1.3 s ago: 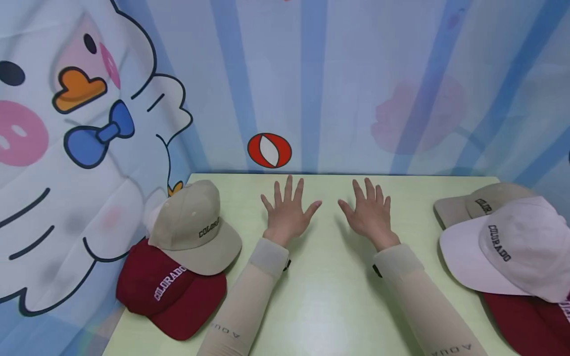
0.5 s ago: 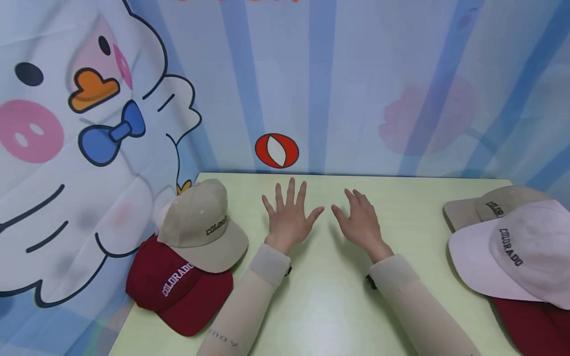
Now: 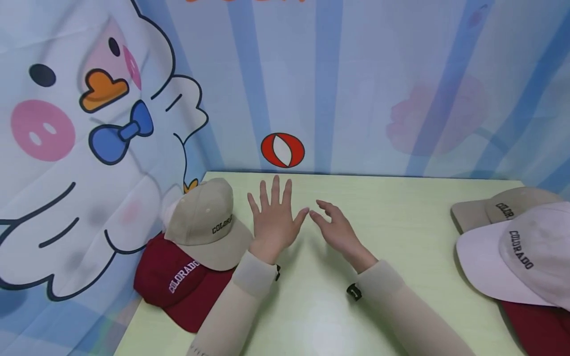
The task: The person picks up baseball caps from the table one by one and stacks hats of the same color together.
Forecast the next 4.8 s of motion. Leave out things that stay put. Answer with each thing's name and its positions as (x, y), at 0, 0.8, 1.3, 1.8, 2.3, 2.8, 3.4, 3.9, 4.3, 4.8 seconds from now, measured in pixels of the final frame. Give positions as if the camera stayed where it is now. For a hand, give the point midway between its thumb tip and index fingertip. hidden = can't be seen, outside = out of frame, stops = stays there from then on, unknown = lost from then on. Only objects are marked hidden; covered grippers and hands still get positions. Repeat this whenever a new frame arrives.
beige baseball cap: (209, 224) (209, 224) (218, 223) (227, 216) (247, 209) (273, 211) (301, 225) (307, 220) (304, 215) (306, 212)
left hand: (296, 194) (225, 189) (204, 198) (221, 184) (242, 176) (263, 178) (288, 186) (294, 181) (293, 178) (291, 175)
right hand: (311, 203) (269, 230) (256, 238) (260, 236) (276, 232) (302, 203) (322, 189) (331, 193) (328, 191) (328, 186)

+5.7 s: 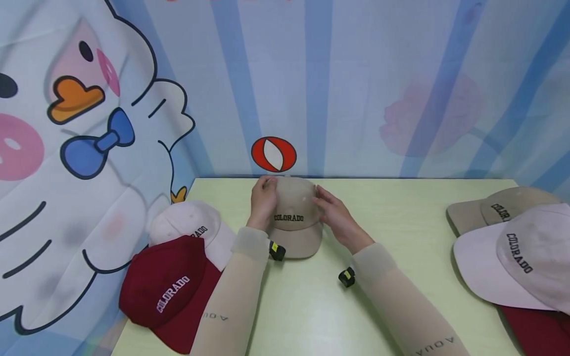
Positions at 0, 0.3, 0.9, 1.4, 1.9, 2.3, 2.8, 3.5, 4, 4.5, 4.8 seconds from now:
beige baseball cap: (294, 216) (292, 214) (292, 216) (297, 219) (306, 215) stops
dark red baseball cap: (169, 292) (169, 292) (169, 292) (169, 292) (169, 292) (169, 292) (169, 292) (169, 292) (191, 290) (193, 292) (201, 289)
left hand: (276, 178) (275, 178) (271, 174) (274, 180) (274, 200) (256, 217) (224, 227) (168, 243) (151, 249) (149, 251) (150, 245)

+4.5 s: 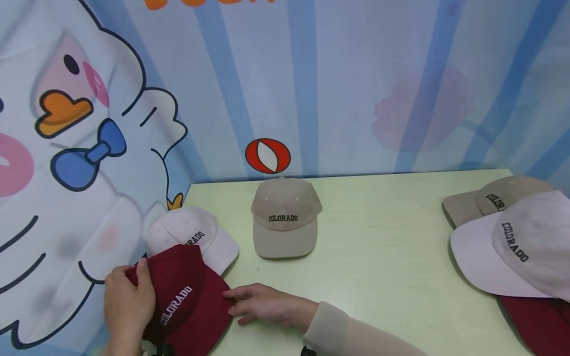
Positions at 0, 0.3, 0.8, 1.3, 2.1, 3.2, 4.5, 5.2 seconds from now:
dark red baseball cap: (181, 299) (184, 295) (199, 287) (229, 277) (296, 270) (344, 237) (361, 216) (360, 215)
left hand: (146, 258) (146, 253) (178, 234) (220, 219) (298, 211) (316, 191) (334, 180) (332, 180)
right hand: (231, 294) (234, 289) (250, 280) (275, 242) (300, 217) (361, 192) (373, 176) (370, 175)

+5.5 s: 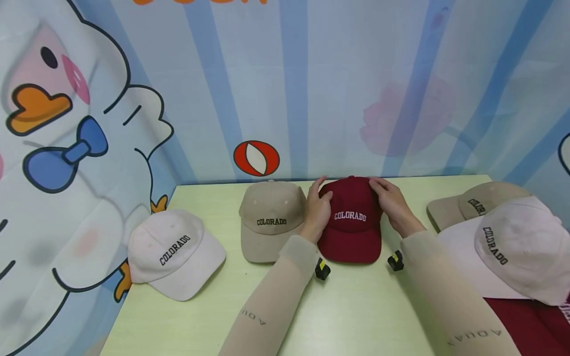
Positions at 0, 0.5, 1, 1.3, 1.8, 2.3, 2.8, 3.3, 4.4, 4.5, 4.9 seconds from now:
dark red baseball cap: (350, 219) (338, 217) stops
white baseball cap: (501, 249) (501, 249) (501, 249) (501, 249) (501, 249) (501, 248) (500, 249) (494, 249) (455, 245) (449, 248) (426, 253)
left hand: (325, 181) (342, 185) (381, 207) (403, 224) (420, 240) (423, 247) (430, 250) (430, 254) (399, 258) (390, 257) (362, 239)
right hand: (364, 178) (381, 187) (404, 206) (425, 217) (484, 223) (537, 224) (526, 227) (529, 222) (469, 215) (464, 215) (441, 218)

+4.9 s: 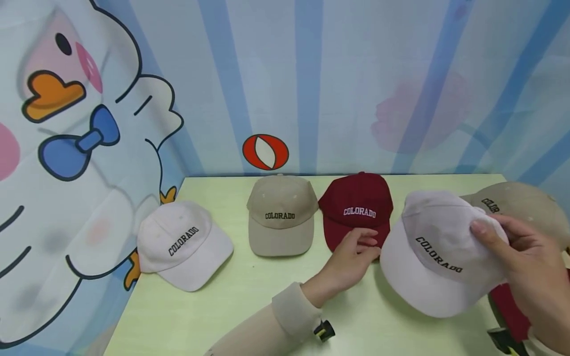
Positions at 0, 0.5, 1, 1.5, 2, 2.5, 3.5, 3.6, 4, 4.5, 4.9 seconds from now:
white baseball cap: (442, 252) (392, 268) (359, 291) (339, 293) (330, 291) stops
left hand: (372, 236) (353, 212) (343, 237) (327, 237) (316, 239) (313, 238) (286, 222) (278, 220) (248, 217) (213, 217) (176, 218)
right hand: (456, 217) (398, 229) (360, 240) (343, 242) (331, 243) (329, 237) (320, 224) (315, 225) (282, 235) (255, 241) (234, 248)

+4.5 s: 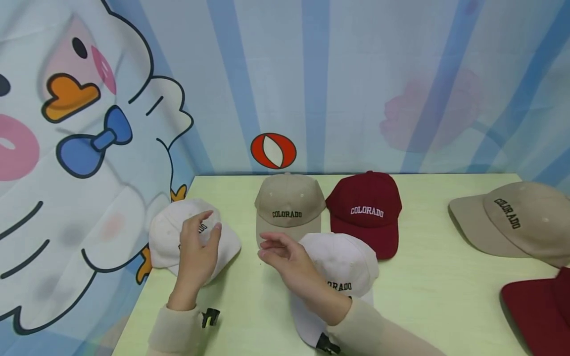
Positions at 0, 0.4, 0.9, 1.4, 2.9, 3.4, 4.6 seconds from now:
white baseball cap: (182, 237) (182, 237) (196, 239) (202, 241) (222, 247) (267, 271) (331, 290)
left hand: (221, 215) (185, 216) (172, 218) (171, 215) (204, 210) (253, 225) (318, 240)
right hand: (261, 238) (241, 245) (232, 249) (233, 254) (274, 221) (294, 208) (351, 242)

